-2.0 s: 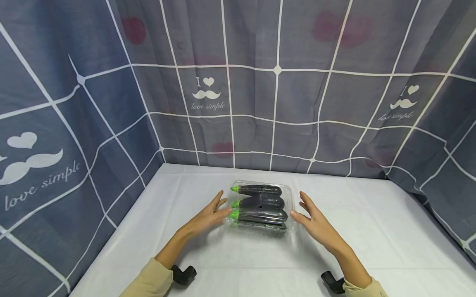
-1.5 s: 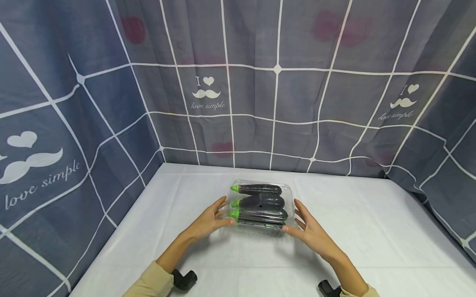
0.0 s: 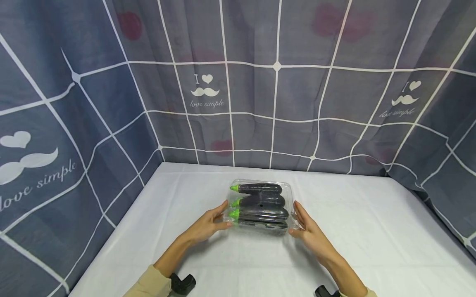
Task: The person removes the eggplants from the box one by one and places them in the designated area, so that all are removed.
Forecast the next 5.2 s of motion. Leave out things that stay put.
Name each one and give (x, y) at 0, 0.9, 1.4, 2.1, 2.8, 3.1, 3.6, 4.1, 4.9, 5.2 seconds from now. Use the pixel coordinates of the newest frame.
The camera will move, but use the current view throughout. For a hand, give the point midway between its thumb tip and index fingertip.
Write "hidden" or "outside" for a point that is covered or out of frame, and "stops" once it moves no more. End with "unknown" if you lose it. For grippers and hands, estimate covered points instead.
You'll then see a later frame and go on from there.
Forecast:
left hand: (227, 213) (227, 212) (228, 211) (229, 211) (229, 212) (229, 212) (228, 212) (229, 210) (234, 205) (234, 205)
right hand: (292, 216) (292, 213) (292, 213) (295, 212) (305, 208) (300, 209) (296, 211) (295, 210) (274, 193) (265, 182)

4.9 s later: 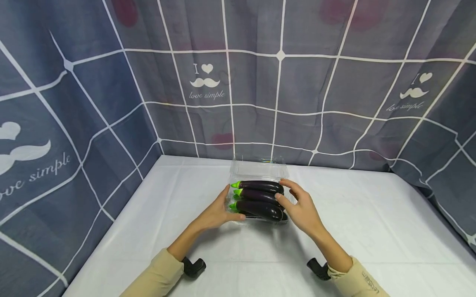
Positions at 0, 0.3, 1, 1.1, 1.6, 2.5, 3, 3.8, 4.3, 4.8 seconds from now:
purple eggplant with green stem: (260, 186) (260, 186) (257, 183) (257, 183) (256, 184) (260, 176) (276, 170) (296, 179) (301, 187) (305, 198)
right hand: (276, 189) (266, 177) (254, 183) (254, 183) (254, 184) (259, 174) (272, 168) (294, 176) (300, 183) (301, 195)

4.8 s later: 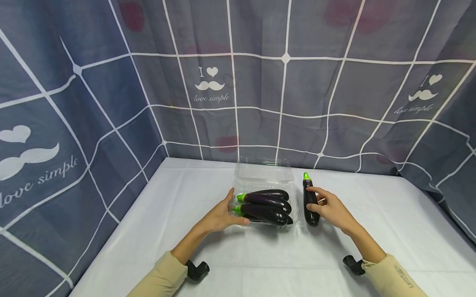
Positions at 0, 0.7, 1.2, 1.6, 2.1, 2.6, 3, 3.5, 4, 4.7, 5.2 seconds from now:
purple eggplant with green stem: (310, 201) (315, 210) (313, 213) (313, 213) (313, 213) (304, 216) stops
right hand: (307, 198) (306, 207) (304, 210) (304, 210) (306, 208) (309, 205) (310, 205) (311, 201) (303, 188) (271, 191) (261, 194)

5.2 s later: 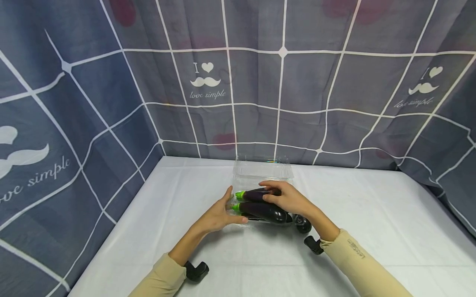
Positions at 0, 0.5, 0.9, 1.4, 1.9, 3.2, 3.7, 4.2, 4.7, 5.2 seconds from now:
purple eggplant with green stem: (261, 196) (262, 196) (261, 196) (262, 196) (266, 186) (293, 183) (303, 190) (313, 203) (317, 208) (317, 211)
right hand: (259, 192) (260, 197) (260, 198) (260, 197) (263, 191) (288, 181) (300, 185) (308, 194) (312, 201) (312, 205)

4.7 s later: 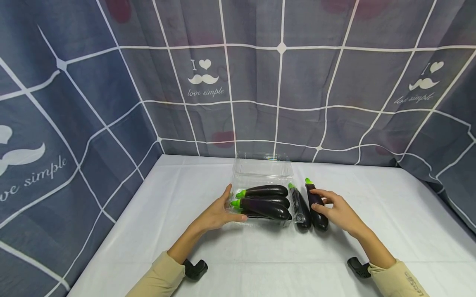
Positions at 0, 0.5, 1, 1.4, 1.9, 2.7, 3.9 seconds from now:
right hand: (311, 198) (311, 202) (311, 203) (312, 204) (312, 204) (315, 195) (262, 194)

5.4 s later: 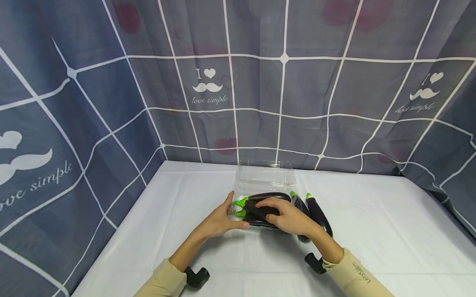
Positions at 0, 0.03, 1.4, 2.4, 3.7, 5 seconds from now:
purple eggplant with green stem: (263, 211) (262, 211) (285, 199) (333, 209) (334, 221) (333, 220)
right hand: (260, 213) (260, 213) (281, 197) (329, 201) (333, 213) (332, 217)

